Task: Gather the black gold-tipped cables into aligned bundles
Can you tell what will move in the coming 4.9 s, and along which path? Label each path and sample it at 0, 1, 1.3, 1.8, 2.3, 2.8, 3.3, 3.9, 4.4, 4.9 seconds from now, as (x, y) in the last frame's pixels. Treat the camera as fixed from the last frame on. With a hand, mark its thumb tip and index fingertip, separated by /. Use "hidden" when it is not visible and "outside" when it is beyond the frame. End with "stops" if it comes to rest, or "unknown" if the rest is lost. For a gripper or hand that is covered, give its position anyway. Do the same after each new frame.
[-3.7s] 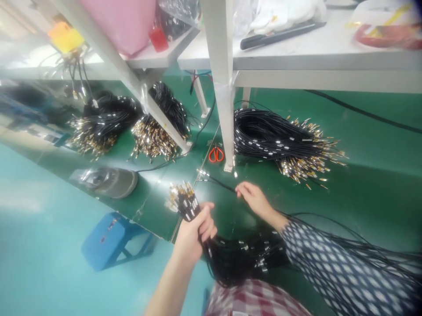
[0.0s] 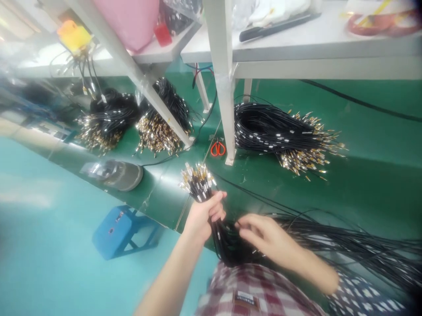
bundle of black gold-tipped cables: (224, 243) (221, 241) (224, 247) (226, 254) (226, 253) (236, 260) (231, 260) (232, 258) (228, 255) (226, 251)
single black gold-tipped cable: hidden (240, 188) (241, 187) (240, 189) (267, 209) (249, 254) (253, 243) (246, 250) (233, 235) (230, 236)
left hand: (225, 193)/(226, 196) (212, 189)/(210, 208) (214, 190)/(212, 210) (216, 196)/(213, 216) (223, 198)/(224, 192) (237, 205)/(236, 205) (229, 201)/(231, 197) (232, 204)/(234, 203) (229, 202)/(231, 202) (229, 199)/(233, 201)
right hand: (243, 233)/(242, 236) (240, 188)/(241, 191) (243, 186)/(242, 187) (239, 190)/(239, 191) (264, 214)/(259, 222) (251, 261)/(254, 273) (257, 251)/(258, 269) (246, 254)/(252, 257) (234, 238)/(236, 241) (232, 237)/(236, 240)

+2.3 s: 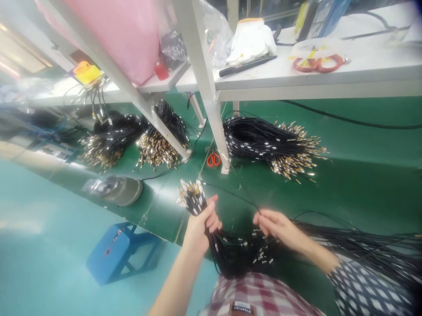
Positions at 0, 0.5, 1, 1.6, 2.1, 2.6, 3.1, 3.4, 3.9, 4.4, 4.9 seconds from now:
bundle of black gold-tipped cables: (221, 255) (229, 258) (225, 259) (226, 257) (223, 255) (220, 252) (219, 250) (216, 246) (214, 247) (225, 252) (228, 264)
single black gold-tipped cable: (258, 212) (244, 256) (246, 243) (241, 252) (227, 237) (225, 239) (222, 229) hidden hidden hidden hidden
single black gold-tipped cable: hidden (254, 206) (254, 206) (254, 206) (254, 206) (254, 206) (254, 206) (254, 206) (238, 195) (255, 255) (232, 233)
left hand: (216, 202)/(218, 198) (228, 206)/(228, 208) (220, 204)/(223, 201) (224, 206)/(227, 207) (221, 205)/(224, 206) (221, 202)/(226, 205) (223, 204)/(225, 206) (213, 202)/(217, 211) (204, 199)/(202, 215) (218, 198)/(222, 201) (227, 210)/(230, 211)
right hand: (256, 216)/(253, 225) (245, 261)/(250, 274) (249, 249)/(252, 268) (241, 255)/(247, 259) (228, 239)/(230, 243) (227, 239)/(231, 242) (222, 227)/(227, 231) (217, 218)/(222, 222) (237, 197)/(236, 199) (261, 258)/(255, 259) (228, 233)/(236, 239)

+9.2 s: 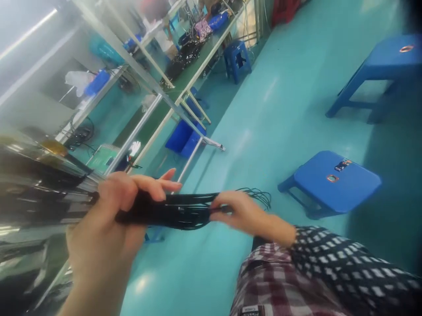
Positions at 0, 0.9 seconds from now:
bundle of black gold-tipped cables: (162, 212) (184, 222)
left hand: (116, 172)/(133, 213) (155, 204)/(164, 229)
right hand: (214, 209)/(214, 204) (227, 239)/(227, 237)

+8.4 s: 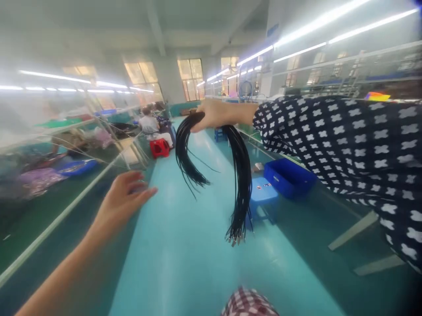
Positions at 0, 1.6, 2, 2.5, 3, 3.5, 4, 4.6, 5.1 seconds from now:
bundle of black gold-tipped cables: (221, 123) (254, 118) (272, 115) (294, 104) (288, 129) (290, 135) (288, 136) (290, 120) (291, 109)

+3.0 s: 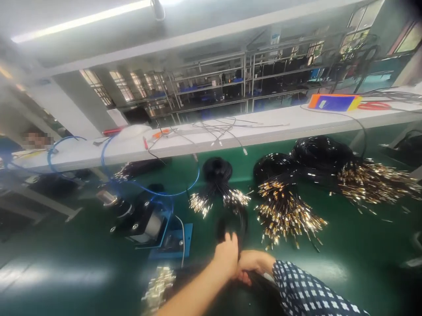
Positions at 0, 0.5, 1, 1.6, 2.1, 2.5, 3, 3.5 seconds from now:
bundle of black gold-tipped cables: (232, 221) (240, 224) (241, 230) (228, 210) (221, 197) (226, 210) (227, 215) (232, 239)
left hand: (235, 276)/(235, 234) (244, 280)/(244, 253) (251, 273)/(252, 254) (239, 231)/(234, 218) unknown
right hand: (227, 286)/(235, 276) (246, 285)/(250, 277) (250, 285)/(252, 278) (237, 254)/(235, 244) (217, 225)/(223, 239) (239, 253)/(230, 245) (246, 258)/(239, 249) (258, 281)/(249, 271)

